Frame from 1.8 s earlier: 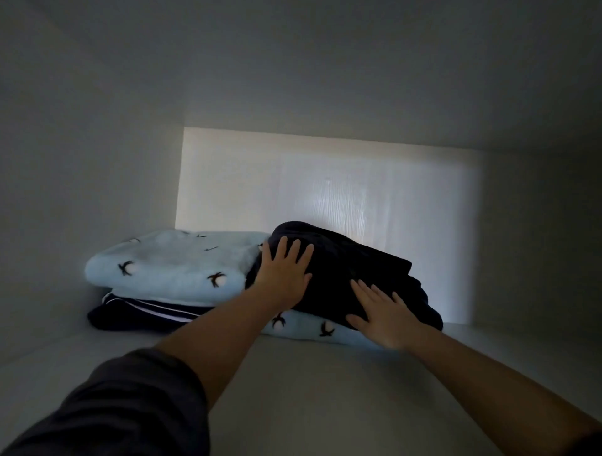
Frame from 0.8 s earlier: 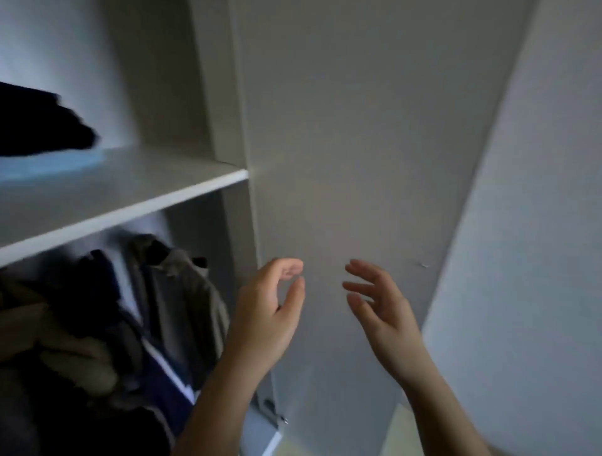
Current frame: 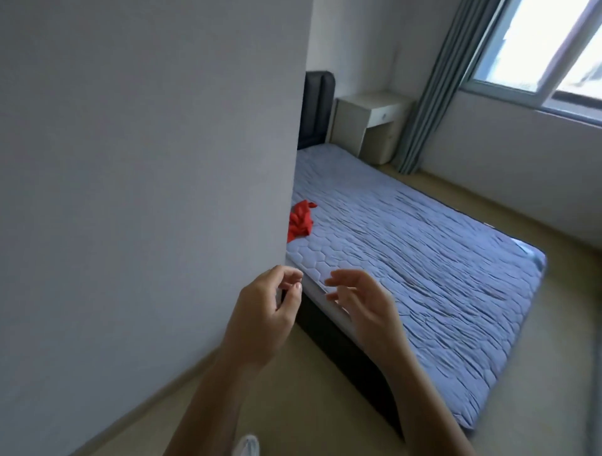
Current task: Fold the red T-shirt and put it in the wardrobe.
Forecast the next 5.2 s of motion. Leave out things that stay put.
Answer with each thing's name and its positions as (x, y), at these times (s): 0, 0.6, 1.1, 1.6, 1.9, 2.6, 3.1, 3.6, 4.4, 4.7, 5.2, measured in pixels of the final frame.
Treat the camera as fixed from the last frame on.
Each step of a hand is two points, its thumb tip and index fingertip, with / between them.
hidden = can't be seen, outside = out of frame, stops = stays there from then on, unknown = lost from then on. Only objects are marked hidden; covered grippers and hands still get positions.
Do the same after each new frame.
red polo T-shirt: (299, 221) (299, 221) (299, 221) (303, 216) (308, 217) (372, 237) (407, 247) (410, 246) (411, 229) (409, 231) (405, 230)
left hand: (297, 283)/(305, 278) (355, 195)/(361, 197) (336, 211)/(337, 215) (302, 231)/(298, 224) (306, 225)/(304, 225) (370, 224)/(368, 231) (395, 216)/(398, 222) (397, 214)/(399, 216) (398, 219)/(395, 217) (393, 224)/(396, 220) (405, 226)/(406, 227)
right hand: (341, 289)/(330, 279) (387, 216)/(383, 209) (360, 228)/(356, 228) (329, 259)/(331, 251) (332, 258)/(334, 255) (388, 248)/(385, 248) (434, 268)/(435, 272) (448, 280)/(454, 283) (424, 233)/(423, 232) (418, 228)/(416, 225) (418, 232)/(415, 232)

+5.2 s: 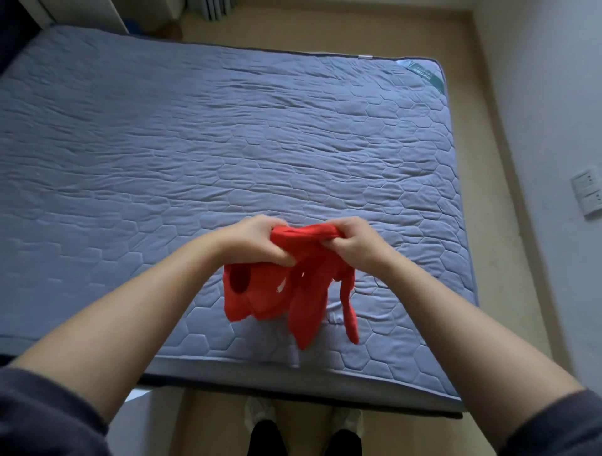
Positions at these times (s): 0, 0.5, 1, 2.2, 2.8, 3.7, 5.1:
red polo T-shirt: (296, 277) (302, 270) (321, 245) (256, 412) (552, 275) outside (383, 426)
left hand: (291, 261)/(292, 252) (291, 258)/(292, 249) (249, 220)/(240, 231) (167, 298)/(173, 236) (189, 116)/(220, 112) unknown
right hand: (321, 240)/(315, 244) (342, 226)/(333, 228) (403, 197)/(400, 190) (270, 38)/(300, 112) unknown

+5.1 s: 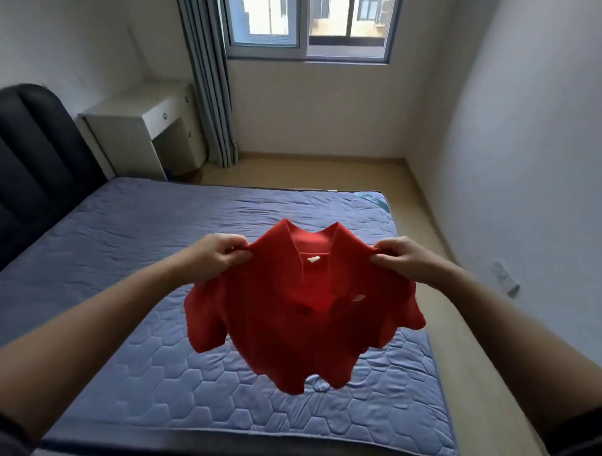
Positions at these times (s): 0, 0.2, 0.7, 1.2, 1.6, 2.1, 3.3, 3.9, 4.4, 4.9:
red polo T-shirt: (303, 315) (309, 329) (314, 338) (298, 359) (295, 367) (297, 368) (303, 350) (304, 351) (312, 344) (298, 358)
left hand: (251, 256)/(247, 264) (256, 296)/(249, 303) (271, 270)/(266, 273) (276, 348)/(276, 347) (250, 402)/(244, 392) (251, 362)/(242, 363) (272, 293)/(268, 294) (294, 304)/(290, 292) (295, 286)/(291, 283) (279, 350)/(277, 337)
right hand: (369, 259)/(370, 263) (366, 309)/(368, 314) (357, 277)/(355, 280) (337, 350)/(336, 348) (338, 399)/(350, 392) (349, 367)/(356, 371) (355, 300)/(358, 303) (322, 305)/(328, 299) (335, 287)/(336, 288) (310, 338)/(312, 324)

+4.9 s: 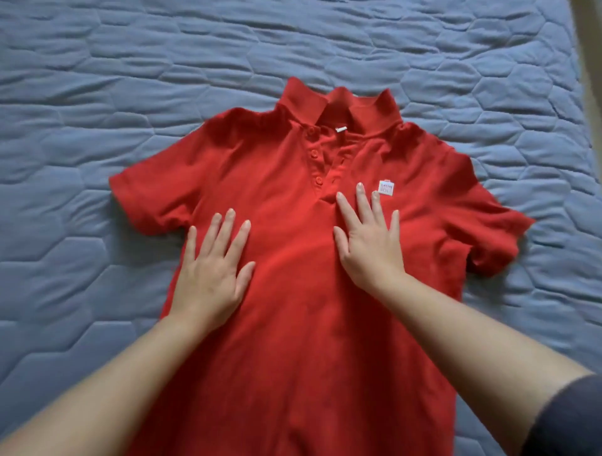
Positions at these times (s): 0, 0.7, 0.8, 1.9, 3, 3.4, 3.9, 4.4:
red polo T-shirt: (306, 282) (306, 305) (303, 307) (306, 295) (336, 300) (321, 294) (316, 303) (381, 225)
left hand: (252, 263)/(245, 224) outside outside (205, 177)/(202, 159) (270, 292)/(258, 244) (222, 286)/(208, 281) outside (55, 138)/(59, 144)
right hand: (335, 227)/(339, 190) outside/(449, 427) outside (340, 288)/(338, 249) (375, 225)/(376, 201) (402, 283)/(413, 279) outside outside

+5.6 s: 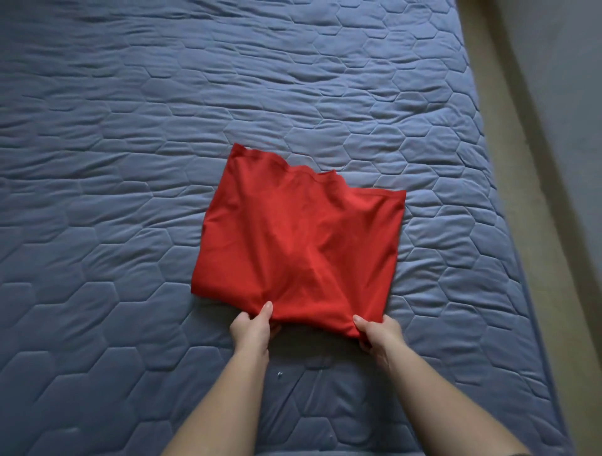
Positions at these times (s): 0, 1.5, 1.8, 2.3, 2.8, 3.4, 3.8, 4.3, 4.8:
red polo T-shirt: (299, 244) (284, 327) (277, 310) (264, 17) (288, 285) (286, 277) (284, 317) (284, 297) (284, 291)
left hand: (271, 304)/(267, 311) (207, 334)/(214, 328) (183, 302)/(187, 296) (119, 87)/(130, 57) (186, 403)/(216, 379) (214, 359)/(234, 333) (191, 419)/(236, 392) (209, 268)/(215, 259) (248, 273)/(242, 242)
right hand: (351, 318)/(358, 315) (268, 254)/(280, 250) (281, 224)/(276, 221) (384, 45)/outside (392, 363)/(376, 354) (330, 366)/(313, 335) (351, 412)/(319, 393) (348, 255)/(336, 250) (306, 268)/(304, 233)

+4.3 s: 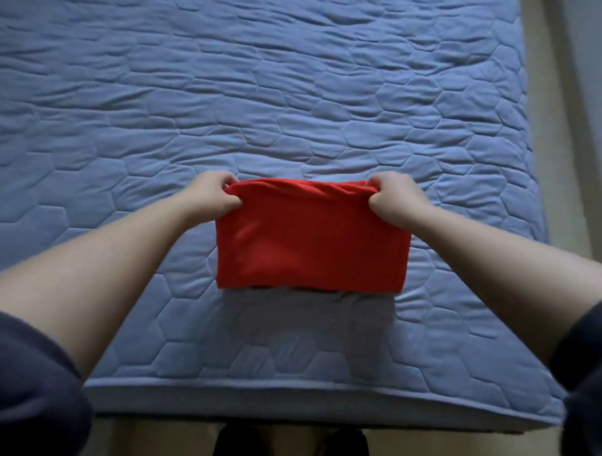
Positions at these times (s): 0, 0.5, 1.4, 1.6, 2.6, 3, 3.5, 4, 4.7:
red polo T-shirt: (310, 237) (309, 233) (344, 221) (348, 218) (354, 233) (357, 243) (370, 264) (419, 265) hidden
left hand: (238, 202)/(243, 194) (275, 212)/(270, 181) (338, 204)/(325, 209) (376, 228)/(381, 233) (353, 221)/(325, 217) (357, 239)/(338, 240) (331, 258)/(325, 255) (380, 231)/(382, 226) unknown
right hand: (379, 198)/(366, 195) (332, 213)/(332, 178) (347, 223)/(327, 217) (401, 229)/(355, 224) (371, 229)/(380, 235) (376, 243)/(375, 242) (415, 241)/(436, 238) (484, 280)/(461, 266) unknown

